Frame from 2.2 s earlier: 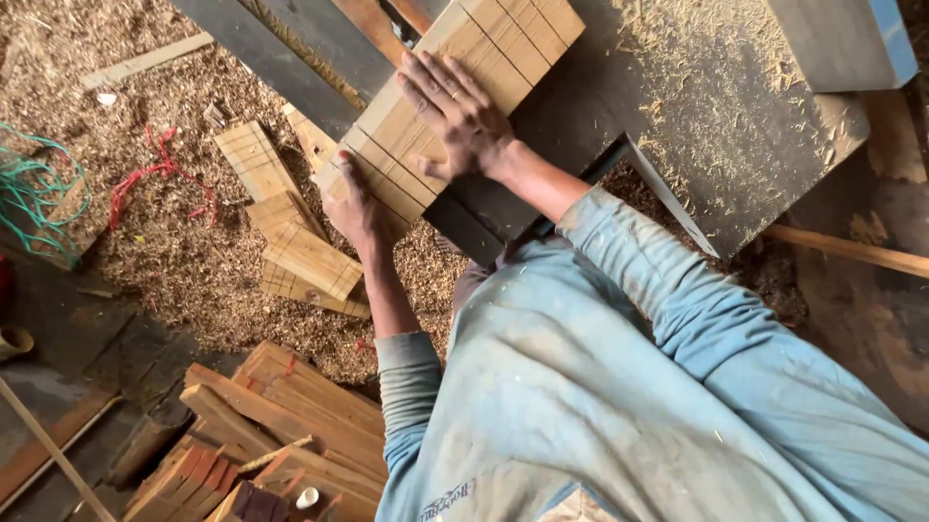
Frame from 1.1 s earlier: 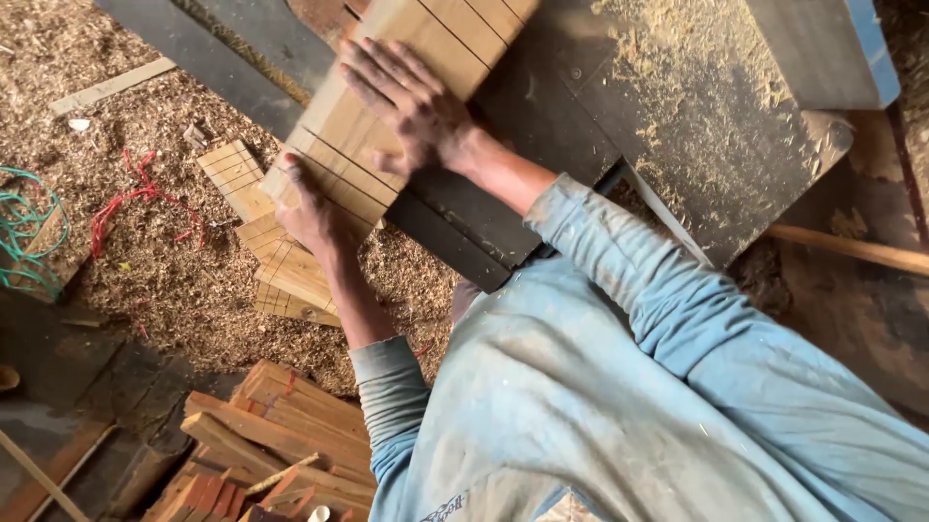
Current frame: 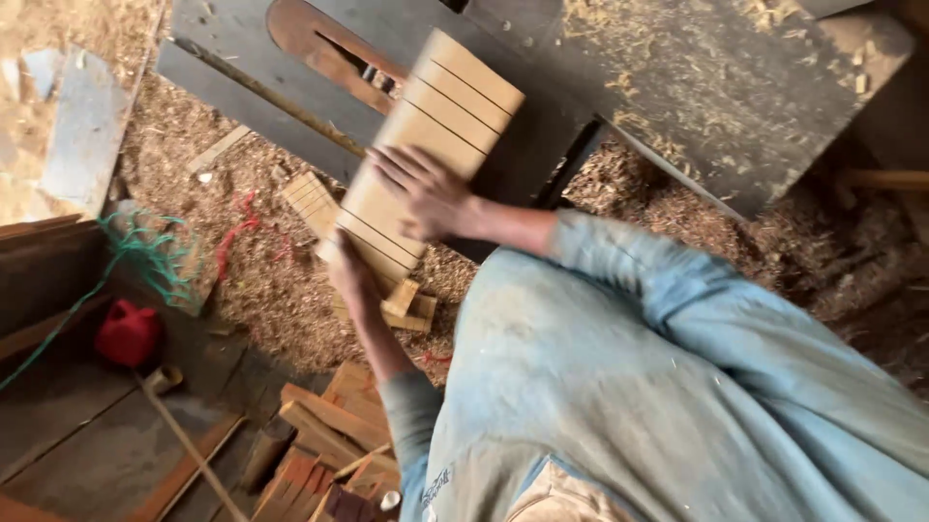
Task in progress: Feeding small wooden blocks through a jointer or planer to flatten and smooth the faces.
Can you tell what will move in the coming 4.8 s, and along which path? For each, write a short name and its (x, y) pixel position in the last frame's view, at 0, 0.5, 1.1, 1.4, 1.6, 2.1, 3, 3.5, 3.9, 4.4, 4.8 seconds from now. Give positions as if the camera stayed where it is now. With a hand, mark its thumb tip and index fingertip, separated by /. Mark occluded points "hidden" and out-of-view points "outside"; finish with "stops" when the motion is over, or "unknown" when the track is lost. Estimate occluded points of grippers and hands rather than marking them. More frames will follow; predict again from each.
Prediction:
wooden board with saw cuts: (421, 162) (450, 127) (426, 135) (425, 130) (420, 126) (407, 121) (390, 99) (353, 68) (322, 75) (499, 201) (540, 165)
left hand: (335, 229)/(336, 225) (372, 192)/(380, 196) (370, 200)/(377, 209) (378, 203)/(381, 215) (376, 201)/(377, 212) (364, 194)/(366, 205) (343, 189)/(351, 202) (286, 152)/(305, 155) (259, 145)/(283, 145) (429, 278)/(434, 274) (466, 231)/(457, 238)
right hand: (394, 222)/(377, 158) (426, 169)/(411, 115) (405, 166)/(393, 117) (404, 160)/(394, 113) (403, 155)/(393, 109) (392, 148)/(383, 102) (360, 127)/(351, 84) (323, 98)/(306, 49) (311, 102)/(286, 47) (477, 252)/(462, 203) (519, 208)/(505, 159)

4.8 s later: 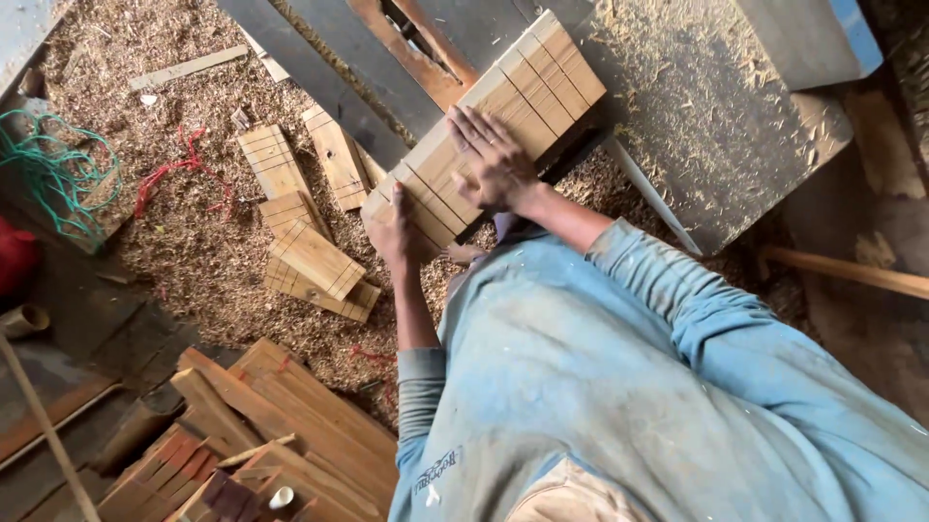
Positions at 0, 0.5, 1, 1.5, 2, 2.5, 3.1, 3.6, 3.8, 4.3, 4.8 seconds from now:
wooden board with saw cuts: (485, 139) (474, 116) (456, 121) (457, 115) (444, 109) (434, 99) (425, 93) (416, 55) (416, 36) (408, 2) outside
left hand: (396, 189)/(385, 197) (399, 171)/(377, 182) (395, 186)/(366, 196) (405, 186)/(364, 196) (395, 174)/(331, 168) (381, 170)/(345, 169) (373, 161)/(339, 162) (354, 127)/(321, 126) (350, 109)/(318, 109) (332, 74)/(302, 74) (311, 40)/(281, 39)
right hand: (455, 174)/(452, 119) (446, 146)/(443, 90) (439, 152)/(441, 105) (441, 155)/(440, 108) (427, 149)/(428, 101) (409, 135)/(400, 88) (405, 124)/(399, 83) (391, 90)/(387, 49) (384, 70)/(381, 29) (368, 36)/outside (353, 10)/outside

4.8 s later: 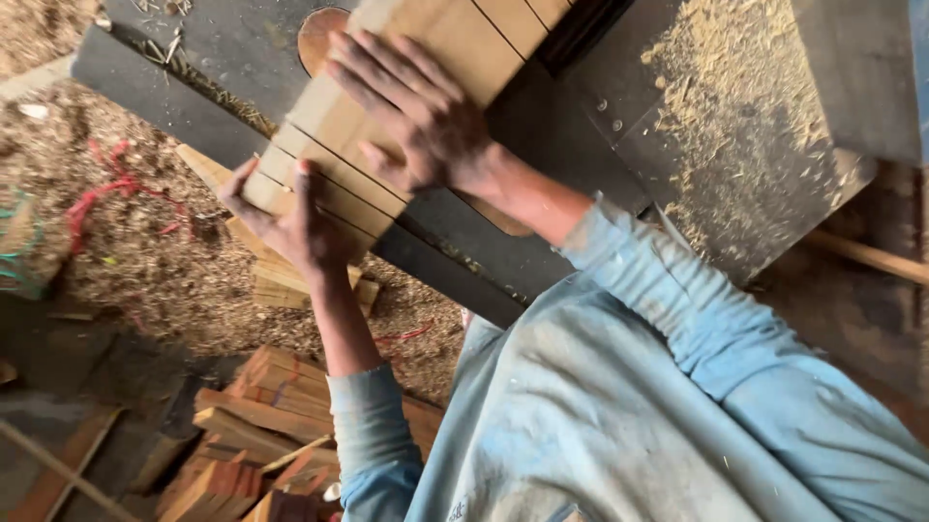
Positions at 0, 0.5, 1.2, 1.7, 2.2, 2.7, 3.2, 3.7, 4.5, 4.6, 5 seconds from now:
wooden board with saw cuts: (406, 90) (378, 118) (539, 246) (538, 217) (533, 214) (521, 203) (514, 196) (520, 169) (521, 149) (517, 147) (471, 129)
left hand: (304, 162)/(262, 164) (301, 191)/(255, 186) (462, 305)/(427, 308) (465, 263)/(428, 265) (471, 269)/(430, 272) (459, 262)/(417, 265) (452, 253)/(409, 256) (440, 242)/(402, 247) (414, 227)/(385, 234) (412, 226)/(382, 234) (369, 194)/(334, 201)
right hand: (362, 136)/(340, 56) (361, 174)/(325, 93) (514, 303)/(503, 256) (512, 256)/(501, 210) (514, 256)/(507, 207) (504, 246)/(497, 196) (498, 240)/(492, 185) (489, 225)/(480, 170) (477, 206)/(462, 150) (471, 207)/(457, 146) (457, 205)/(450, 143)

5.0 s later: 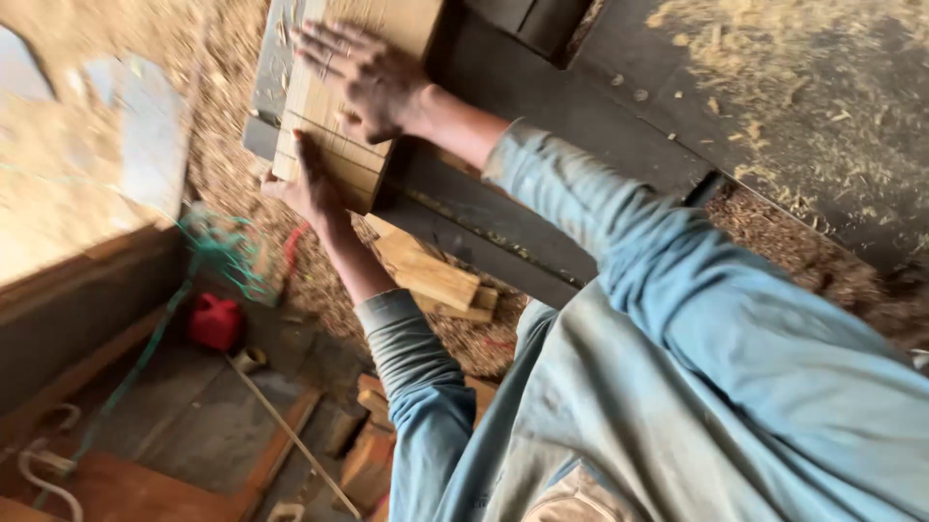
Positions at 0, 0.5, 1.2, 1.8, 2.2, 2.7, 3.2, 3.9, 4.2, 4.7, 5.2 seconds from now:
wooden board with saw cuts: (360, 61) (336, 63) (366, 78) (465, 202) (457, 216) (474, 198) (493, 170) (477, 156) (473, 150) (468, 148) (463, 143)
left hand: (299, 143)/(281, 157) (306, 140)/(264, 162) (402, 204)/(330, 149) (407, 302)/(423, 282) (383, 319)/(404, 293) (420, 271)/(420, 261) (442, 240)/(406, 250) (422, 221)/(415, 221) (417, 217)/(412, 219) (412, 216)/(401, 215) (407, 213)/(399, 209)
right hand: (340, 123)/(316, 66) (594, 237)/(576, 225) (685, 265)/(673, 243) (654, 259)/(638, 240) (661, 262)/(645, 240) (559, 250)/(538, 236) (474, 200)/(456, 147) (461, 184)/(440, 125) (458, 180)/(435, 121) (454, 176)/(429, 116) (445, 170)/(422, 112)

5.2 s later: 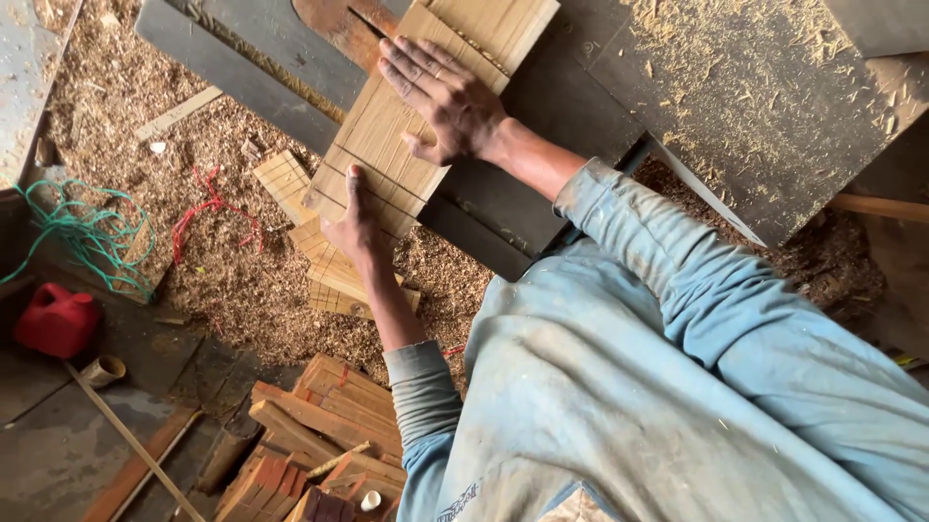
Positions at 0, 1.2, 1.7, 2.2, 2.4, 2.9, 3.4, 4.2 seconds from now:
wooden board with saw cuts: (428, 104) (375, 87) (429, 195) (463, 156) (456, 152) (431, 135) (429, 126) (414, 124)
left hand: (355, 172)/(347, 169) (333, 174)/(330, 153) (367, 262)/(362, 259) (398, 212)/(352, 238) (395, 204)/(346, 234) (376, 202)/(335, 234) (373, 195)/(329, 228) (356, 188)/(320, 216)
right hand: (404, 131)/(388, 58) (358, 141)/(315, 74) (412, 248)/(393, 189) (441, 201)/(420, 149) (430, 196)/(409, 138) (417, 186)/(374, 131) (412, 171)/(372, 123) (391, 162)/(353, 114)

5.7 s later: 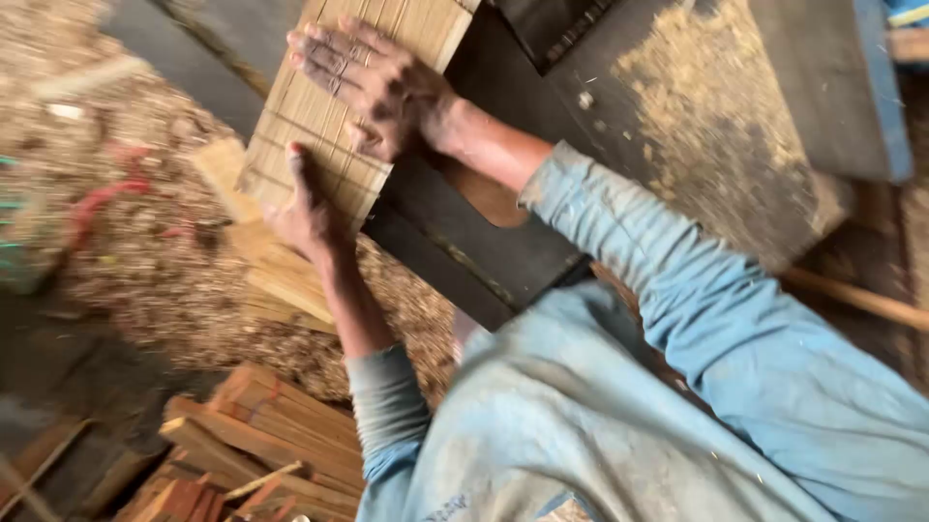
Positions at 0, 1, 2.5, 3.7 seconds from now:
wooden board with saw cuts: (366, 80) (502, 297) (483, 218) (449, 198)
left hand: (294, 155)/(282, 148) (431, 343)/(375, 343) (396, 269)/(356, 276) (382, 269)/(342, 268)
right hand: (346, 127)/(299, 55) (496, 362)/(480, 322) (451, 274)/(444, 218) (451, 232)/(432, 202)

